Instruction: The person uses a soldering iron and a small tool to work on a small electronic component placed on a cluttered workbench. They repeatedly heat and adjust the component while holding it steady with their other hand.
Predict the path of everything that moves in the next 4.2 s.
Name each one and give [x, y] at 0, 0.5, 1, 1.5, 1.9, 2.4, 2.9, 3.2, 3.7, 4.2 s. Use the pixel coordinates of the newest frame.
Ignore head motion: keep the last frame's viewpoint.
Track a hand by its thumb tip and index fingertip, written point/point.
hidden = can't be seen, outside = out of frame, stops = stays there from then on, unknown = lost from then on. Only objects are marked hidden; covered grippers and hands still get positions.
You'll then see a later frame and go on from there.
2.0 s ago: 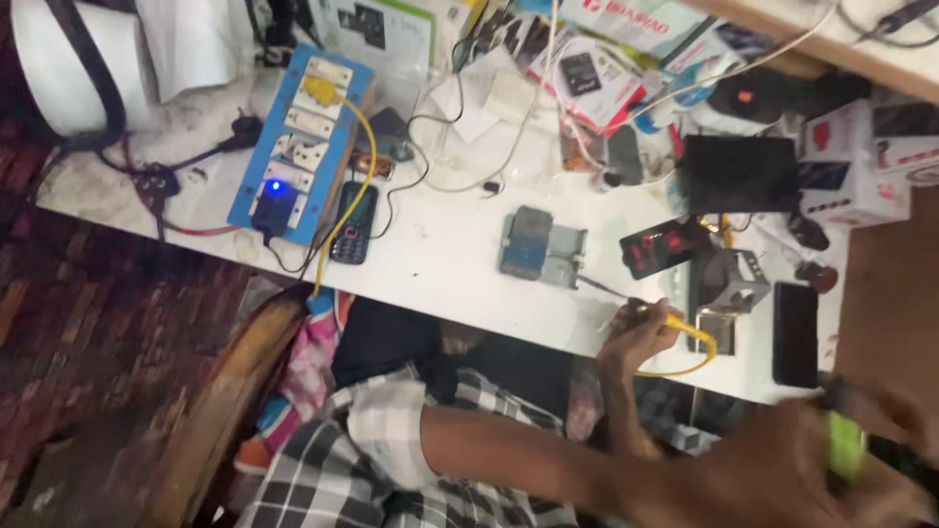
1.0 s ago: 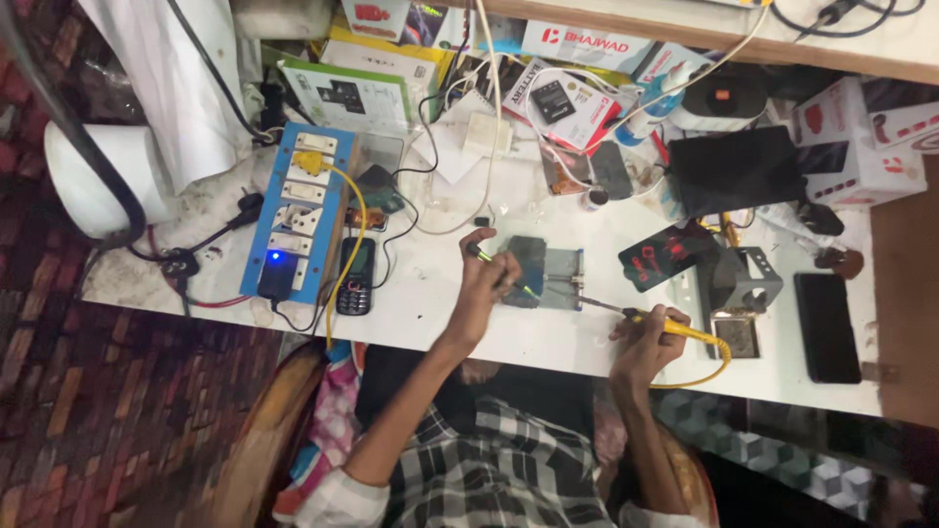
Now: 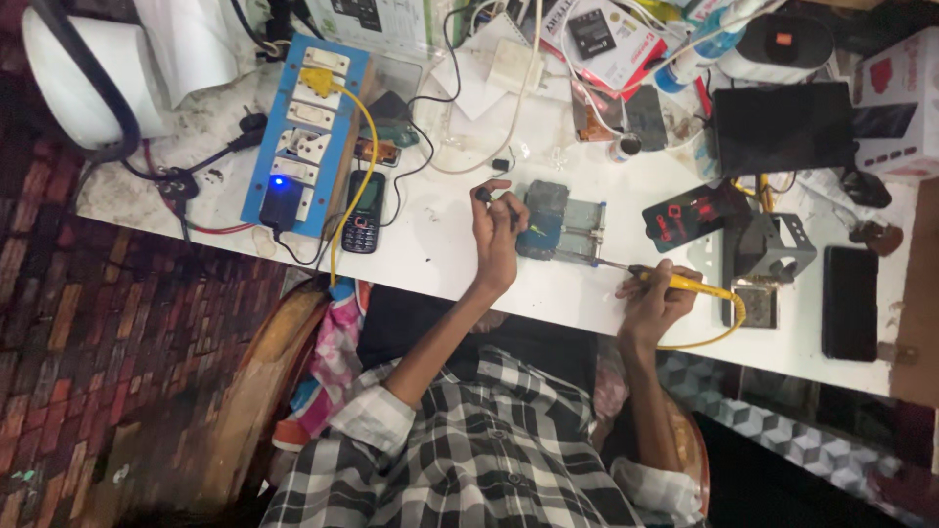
yellow soldering iron: [650, 274] [648, 275] [649, 275] [675, 256] [662, 248] [666, 248] [670, 247] [671, 251] stops
left hand: [499, 200]/[508, 186] [504, 201]/[510, 187] [497, 216]/[509, 208] [509, 214]/[521, 208] [514, 210]/[527, 203] stops
right hand: [669, 264]/[667, 273] [666, 262]/[666, 270] [666, 265]/[663, 273] [701, 251]/[690, 258] [688, 243]/[682, 250] [687, 240]/[680, 247] [689, 239]/[683, 245] [691, 241]/[685, 247] stops

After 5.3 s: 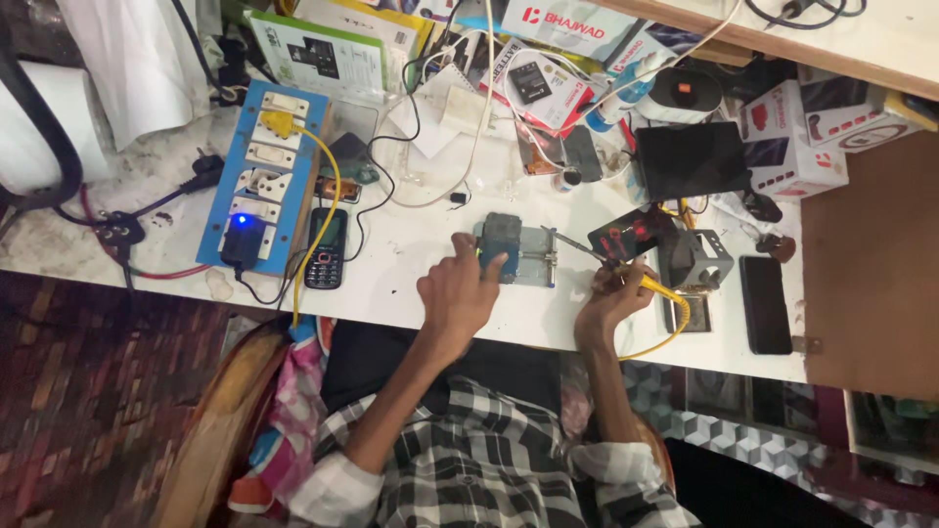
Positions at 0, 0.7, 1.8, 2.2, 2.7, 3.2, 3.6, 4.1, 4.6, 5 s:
yellow soldering iron: [621, 271] [627, 259] [625, 279] [620, 287] [611, 295] [607, 300] [606, 300] [613, 294] [607, 298] [605, 299]
small green and black hand tool: hidden hidden hidden hidden hidden hidden hidden hidden [452, 268] [480, 240]
metal holder with clamped blue circuit board: [518, 252] [523, 251] [498, 287] [495, 292] [495, 294] [496, 287] [495, 291] [496, 287] [504, 288] [504, 288]
left hand: [502, 258]/[467, 246] [526, 258]/[500, 240] [476, 291]/[487, 281] [501, 357]/[485, 295] [489, 345]/[486, 286] [489, 338]/[490, 277] [485, 343]/[489, 281] [492, 346]/[490, 274] [467, 267]/[464, 233] [483, 227]/[478, 196]
right hand: [642, 262]/[634, 269] [657, 256]/[639, 270] [652, 273]/[636, 283] [645, 276]/[633, 288] [629, 282]/[632, 290] [629, 288]/[632, 292] [626, 287]/[629, 293] [632, 281]/[633, 292] [625, 287]/[628, 297] [623, 286]/[625, 299]

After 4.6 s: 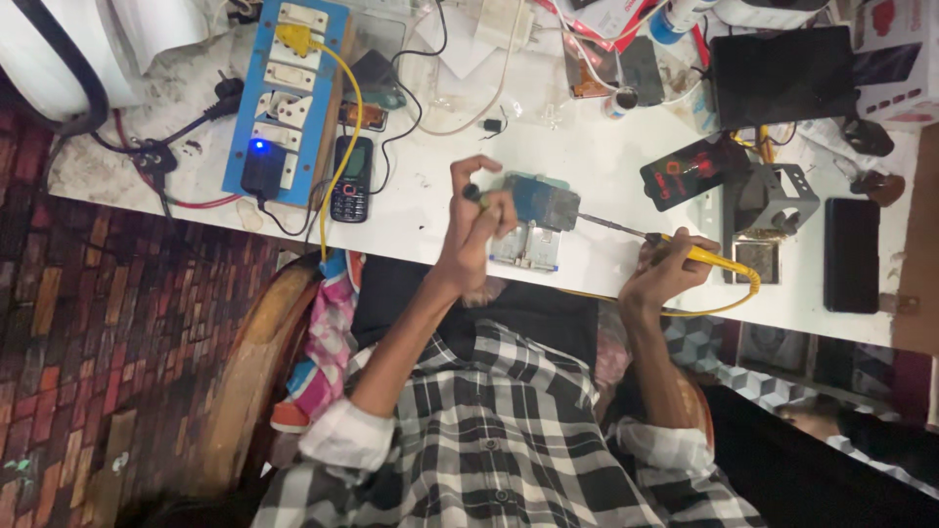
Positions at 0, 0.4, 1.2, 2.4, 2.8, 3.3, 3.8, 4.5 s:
small green and black hand tool: [489, 202] [522, 173] [508, 179] [508, 195] [510, 198] [514, 199] stops
left hand: [505, 200]/[503, 164] [525, 157]/[522, 122] [511, 170]/[506, 140] [518, 195]/[513, 173] [524, 194]/[515, 181] [528, 199]/[517, 189] stops

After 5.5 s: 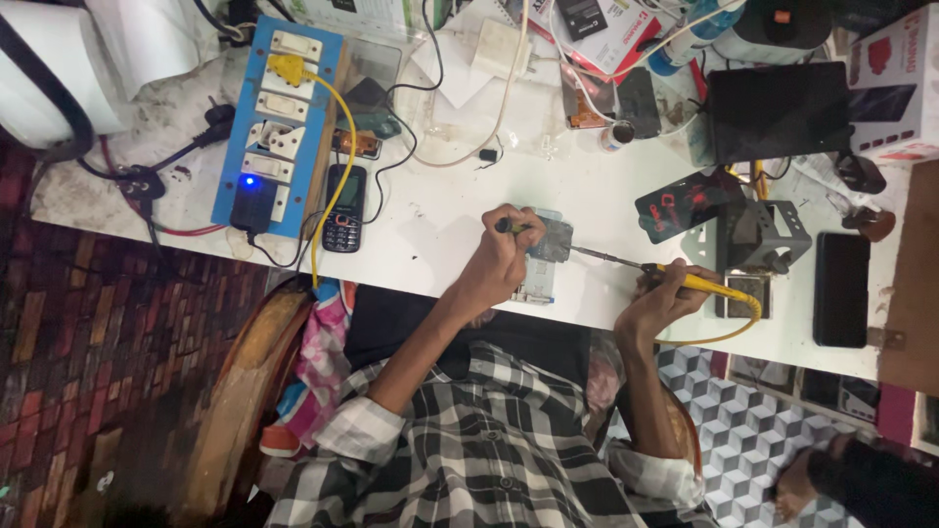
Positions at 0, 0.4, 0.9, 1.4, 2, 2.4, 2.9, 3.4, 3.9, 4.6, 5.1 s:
small green and black hand tool: [521, 229] [522, 232] [521, 227] [516, 219] [509, 219] [513, 221] [514, 221] [511, 217] stops
left hand: [529, 231]/[521, 222] [523, 237]/[524, 223] [530, 230]/[521, 219] [526, 221]/[516, 213] [522, 218]/[511, 213] [525, 219]/[513, 215] [521, 223]/[514, 220] [521, 217]/[511, 212] stops

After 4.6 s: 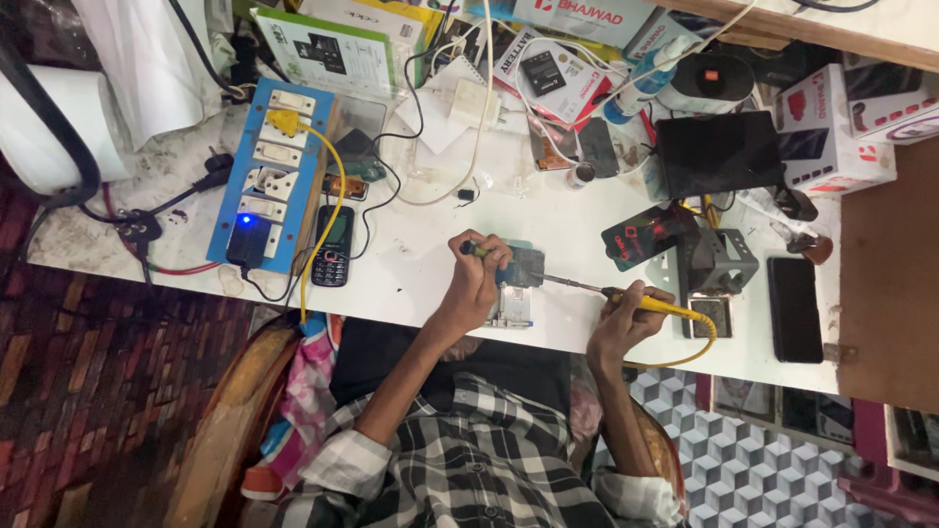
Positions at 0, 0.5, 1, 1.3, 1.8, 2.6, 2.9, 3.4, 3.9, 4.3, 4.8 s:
yellow soldering iron: [622, 296] [622, 296] [623, 295] [624, 297] [624, 297] [637, 290] [635, 291] [639, 286] [636, 285] [632, 284] [629, 292]
small green and black hand tool: [484, 254] [484, 253] [483, 253] [482, 252] [482, 250] [479, 245] [480, 247] [477, 235] [473, 235] [473, 241] [477, 244]
left hand: [496, 250]/[484, 248] [498, 250]/[485, 246] [498, 249]/[485, 248] [496, 247]/[483, 246] [496, 245]/[483, 246] [493, 242]/[480, 242] [496, 244]/[483, 242] [488, 233]/[482, 226] [480, 231]/[478, 224] [482, 237]/[480, 228] [488, 241]/[484, 230]
right hand: [640, 283]/[641, 292] [640, 280]/[641, 292] [640, 282]/[641, 292] [644, 284]/[643, 292] [645, 283]/[643, 292] [661, 281]/[654, 287] [657, 281]/[653, 288] [662, 275]/[656, 282] [657, 274]/[655, 282] [651, 273]/[650, 282] [648, 282]/[651, 291]

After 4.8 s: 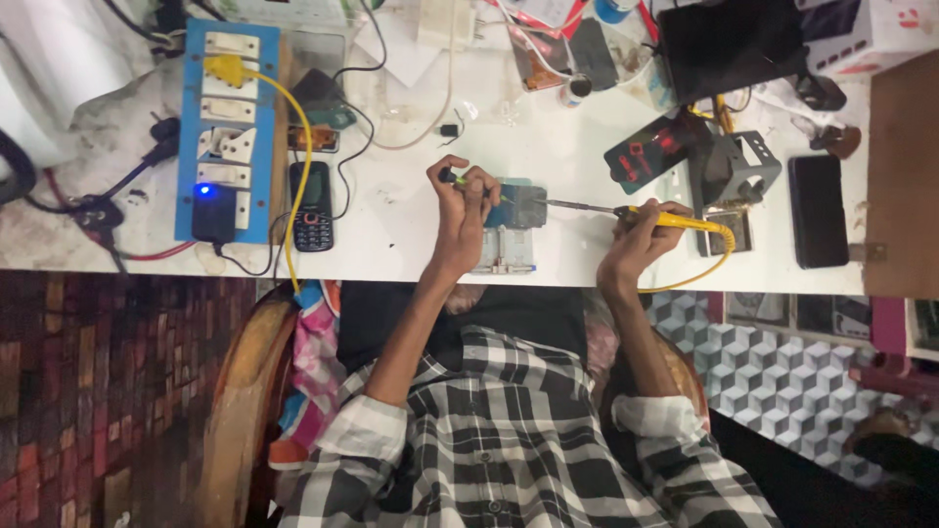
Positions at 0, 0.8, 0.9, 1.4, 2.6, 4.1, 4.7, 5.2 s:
yellow soldering iron: [635, 214] [645, 220] [644, 218] [664, 221] [645, 222] [640, 229] [646, 223] [646, 219]
small green and black hand tool: [465, 183] [475, 190] [477, 191] [487, 195] [471, 187] [468, 203] stops
left hand: [477, 178]/[471, 166] [490, 185]/[481, 176] [492, 188]/[482, 180] [499, 195]/[485, 194] [486, 185]/[477, 185] [485, 198]/[480, 203] [488, 195]/[485, 203] [486, 194]/[475, 199]
right hand: [656, 201]/[659, 210] [664, 208]/[673, 203] [662, 205]/[672, 202] [689, 201]/[689, 208] [661, 205]/[669, 211] [661, 214]/[670, 219] [667, 208]/[671, 216] [665, 203]/[667, 213]

